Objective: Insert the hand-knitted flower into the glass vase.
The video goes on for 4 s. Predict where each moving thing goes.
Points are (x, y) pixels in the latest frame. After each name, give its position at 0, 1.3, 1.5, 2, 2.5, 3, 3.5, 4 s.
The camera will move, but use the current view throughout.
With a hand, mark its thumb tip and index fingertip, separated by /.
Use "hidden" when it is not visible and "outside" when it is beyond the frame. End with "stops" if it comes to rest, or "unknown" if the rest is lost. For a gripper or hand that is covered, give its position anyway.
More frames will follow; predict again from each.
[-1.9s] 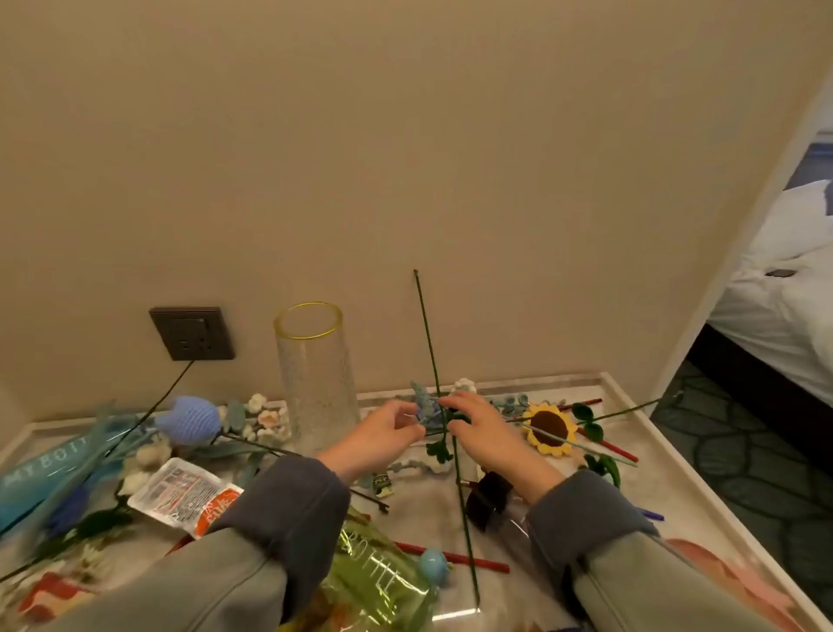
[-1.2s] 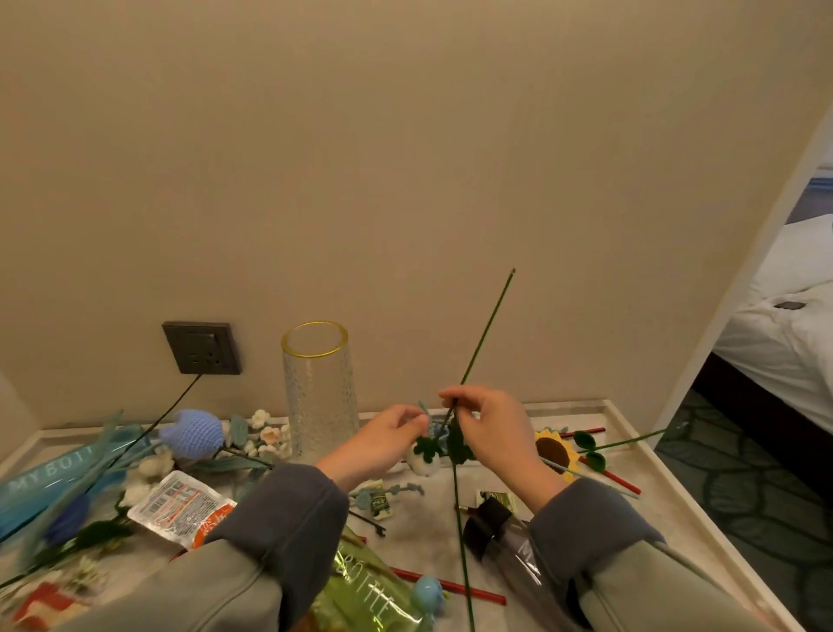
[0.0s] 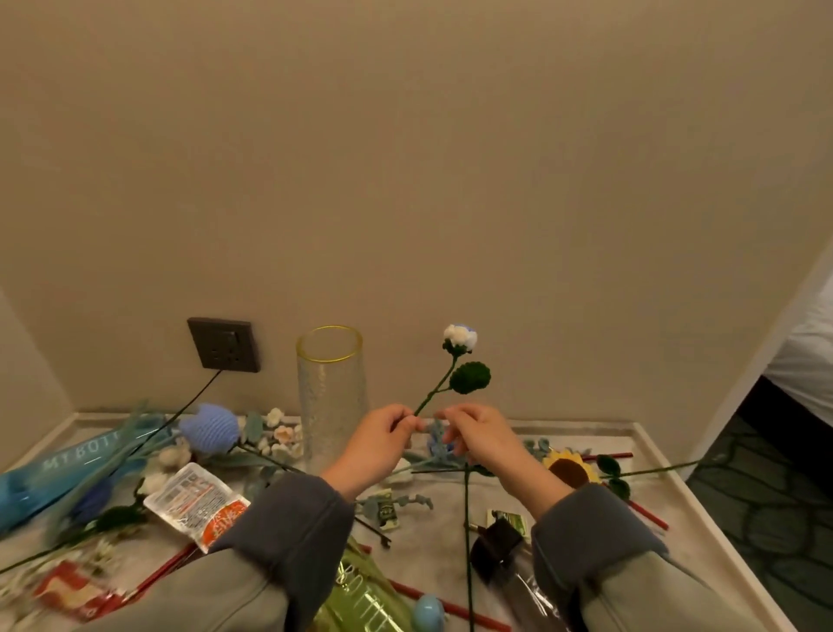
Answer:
white and blue knitted rose: (442, 379) (439, 337) (428, 291) (364, 142) (339, 194) (323, 293) (298, 312) (303, 328)
white knitted daisy: hidden (460, 361) (449, 311) (384, 150) (352, 192) (345, 288) (347, 303) (363, 326)
left hand: (412, 415)/(423, 429) (414, 372)/(423, 388) (403, 339)/(413, 351) (353, 210)/(367, 201) (338, 240)/(348, 231) (336, 324)/(336, 324) (312, 322)/(319, 325) (319, 334)/(312, 349)
right hand: (450, 407)/(435, 417) (436, 371)/(435, 374) (421, 329)/(424, 328) (359, 181)/(366, 175) (340, 216)/(345, 209) (340, 312)/(338, 306) (341, 321)/(341, 318) (346, 333)/(350, 328)

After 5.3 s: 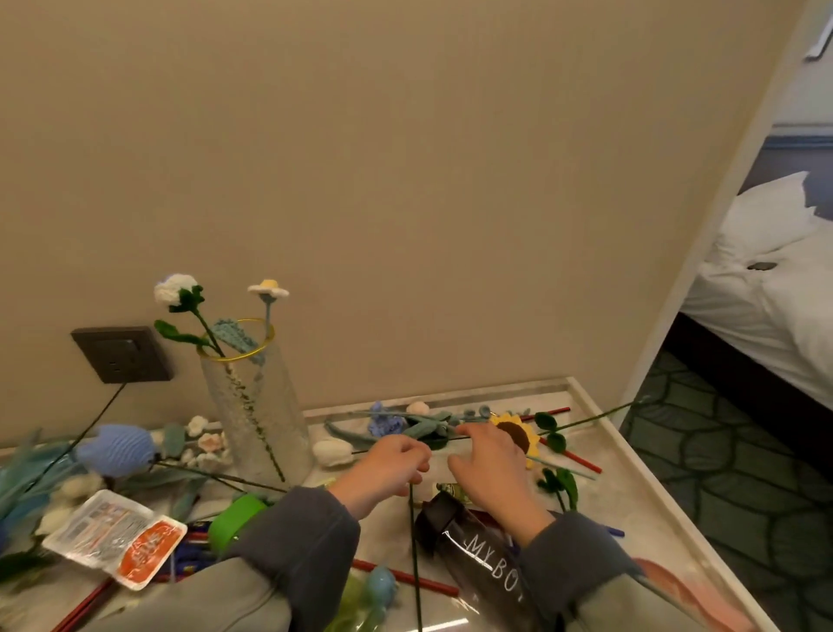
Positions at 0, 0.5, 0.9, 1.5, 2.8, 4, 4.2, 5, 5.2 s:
white knitted tulip: (358, 448) (358, 448) (371, 422) (368, 391) (218, 318) (141, 388) (155, 402) (39, 214) (57, 157)
blue knitted forget-me-not sprig: (410, 420) (410, 420) (412, 408) (404, 378) (312, 305) (236, 294) (239, 305) (253, 200) (263, 132)
left hand: (426, 444)/(434, 449) (421, 458)/(429, 453) (414, 421)/(424, 429) (415, 406)/(422, 412) (296, 365)/(325, 374) (96, 444)/(126, 450) (102, 462)/(128, 471) (66, 257)/(91, 249) (84, 200)/(87, 183)
right hand: (452, 451)/(454, 422) (453, 444)/(444, 434) (452, 418)/(449, 435) (438, 406)/(427, 427) (294, 357)/(287, 374) (191, 332)/(186, 336) (189, 341)/(189, 343) (205, 225)/(205, 225) (219, 154)/(220, 156)

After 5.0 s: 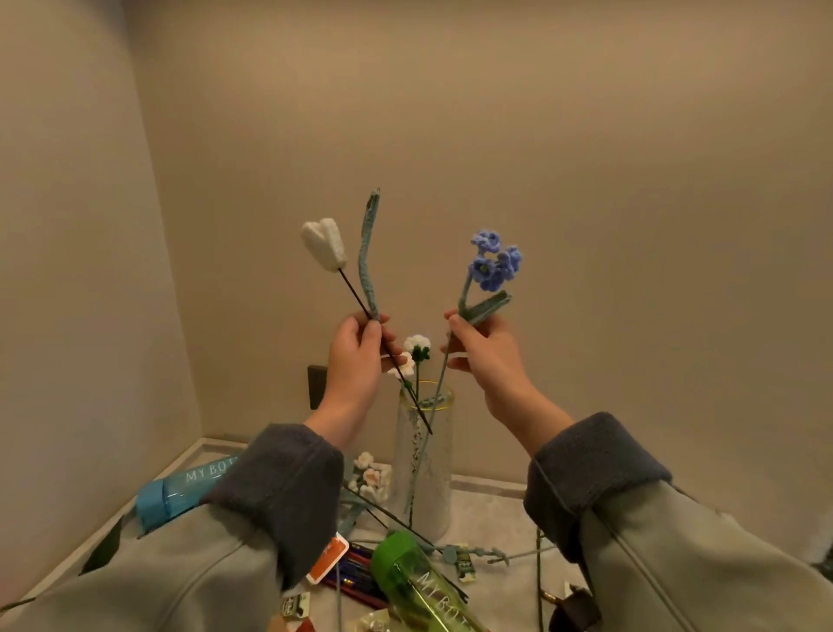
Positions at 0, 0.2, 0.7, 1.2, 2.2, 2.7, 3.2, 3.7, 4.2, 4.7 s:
white knitted tulip: (357, 295) (379, 264) (405, 292) (416, 342) (426, 379) stops
blue knitted forget-me-not sprig: (471, 300) (492, 258) (520, 234) (470, 333) (476, 363) stops
knitted eucalyptus sprig: (547, 549) (547, 549) (547, 549) (547, 549) (547, 549) (547, 549) (547, 549) (632, 503) (696, 401) (616, 340)
pink knitted rose: (539, 560) (539, 560) (539, 560) (539, 560) (539, 560) (539, 560) (539, 560) (557, 509) (601, 412) (569, 378)
left hand: (373, 323)/(388, 321) (393, 291)/(401, 284) (412, 312)/(419, 307) (416, 347)/(418, 350) (459, 411)/(461, 382) (556, 506)/(559, 499) (550, 560)/(535, 529) (543, 529)/(536, 536) (563, 453)/(568, 463) (528, 431)/(541, 434)
right hand: (453, 315)/(447, 314) (474, 273)/(469, 273) (503, 242)/(496, 240) (453, 345)/(453, 342) (499, 451)/(492, 443) (595, 511)/(585, 502) (579, 559)/(566, 553) (573, 566)/(557, 553) (580, 460)/(562, 454) (530, 409)/(531, 416)

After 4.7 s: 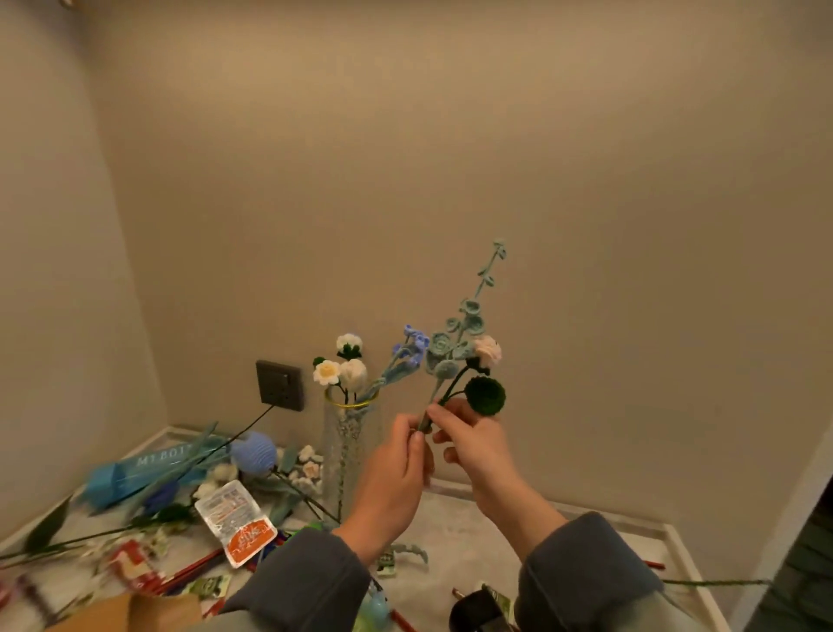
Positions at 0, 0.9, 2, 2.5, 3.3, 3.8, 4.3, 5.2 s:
knitted eucalyptus sprig: (453, 341) (323, 269) (288, 339) (273, 368) (258, 368) stops
pink knitted rose: (465, 379) (385, 266) (377, 384) stops
light blue knitted tulip: (268, 466) (268, 466) (268, 466) (268, 466) (268, 466) (268, 466) (268, 466) (218, 411)
left hand: (423, 430)/(435, 433) (340, 352)/(342, 343) (347, 386)/(346, 394) (342, 399)/(355, 397) (322, 455)/(325, 438) (239, 492)/(248, 477) (231, 476)/(228, 481) (196, 431)/(209, 431)
right hand: (430, 409)/(427, 415) (369, 283)/(367, 290) (372, 394)/(384, 373) (376, 414)/(393, 386) (361, 485)/(367, 474) (299, 488)/(301, 476) (267, 483)/(283, 464) (210, 420)/(211, 423)

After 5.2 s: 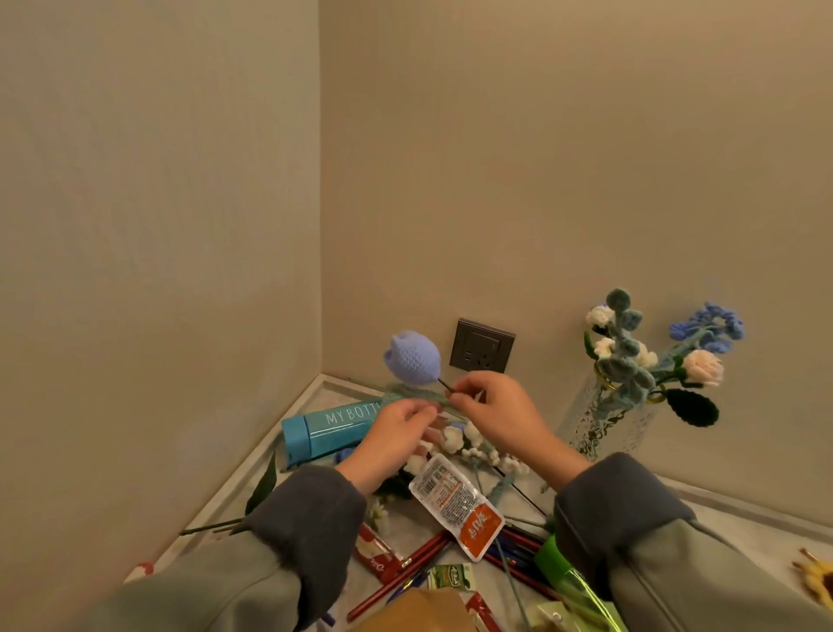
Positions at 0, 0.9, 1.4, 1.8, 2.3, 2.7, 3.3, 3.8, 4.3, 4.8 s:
light blue knitted tulip: (437, 379) (360, 370) (357, 377) (378, 364) (450, 405) (504, 404) (412, 408) (416, 407) (460, 450) (660, 506)
dark blue knitted tulip: (349, 455) (389, 426) (386, 435) (417, 423) (480, 462) (502, 438) (460, 413) (467, 380) (558, 410) (787, 367)
white knitted lily of the valley: (442, 443) (442, 443) (442, 443) (442, 443) (442, 443) (442, 443) (430, 412) (420, 387) (395, 300) (472, 269)
left hand: (434, 404)/(445, 406) (370, 395)/(367, 399) (364, 404)/(369, 411) (381, 394)/(382, 406) (445, 433)/(446, 439) (492, 435)/(485, 439) (466, 396)/(488, 432) (435, 444)/(422, 407) (495, 454)/(525, 455) (670, 456)/(729, 460)
right hand: (449, 393)/(447, 397) (407, 400)/(400, 393) (411, 408)/(411, 408) (448, 434)/(446, 427) (526, 479)/(527, 488) (546, 478)/(543, 497) (510, 450)/(489, 459) (496, 426)/(481, 430) (593, 462)/(596, 471) (786, 419)/(777, 418)

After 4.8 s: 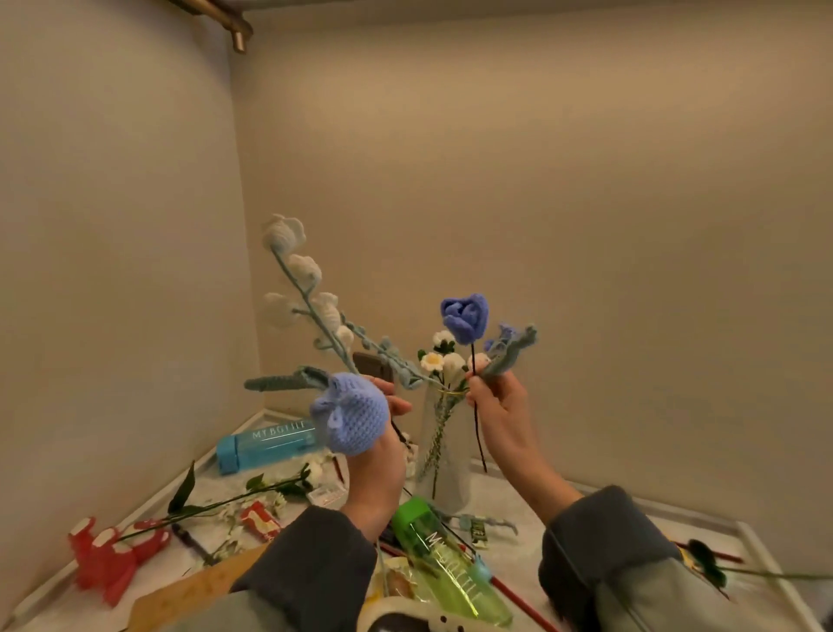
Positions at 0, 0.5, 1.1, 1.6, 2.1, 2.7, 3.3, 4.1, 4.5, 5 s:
light blue knitted tulip: (351, 420) (357, 361) (385, 340) (361, 376) (334, 425) (370, 389) (454, 361) (449, 322) (439, 324) (421, 336)
dark blue knitted tulip: (472, 348) (494, 299) (465, 346) (447, 378) (440, 370) hidden hidden hidden hidden hidden
white knitted lily of the valley: (316, 309) (324, 299) (358, 301) (323, 328) (367, 348) (452, 341) (580, 338) (559, 314) (520, 356) (533, 380)
left hand: (377, 398)/(395, 393) (387, 365)/(417, 370) (400, 347)/(411, 333) (380, 371)/(398, 371) (359, 424)/(369, 429) (399, 422)/(406, 418) (473, 360)/(483, 355) (457, 337)/(469, 339) (449, 339)/(462, 340) (437, 339)/(452, 347)
right hand: (469, 378)/(463, 378) (483, 314)/(473, 317) (461, 368)/(454, 391) (454, 397)/(462, 399) (372, 382)/(368, 377) (397, 378)/(414, 360) (520, 345)/(533, 342) (497, 303)/(511, 309) (468, 351)/(481, 341) (483, 373)/(483, 372)

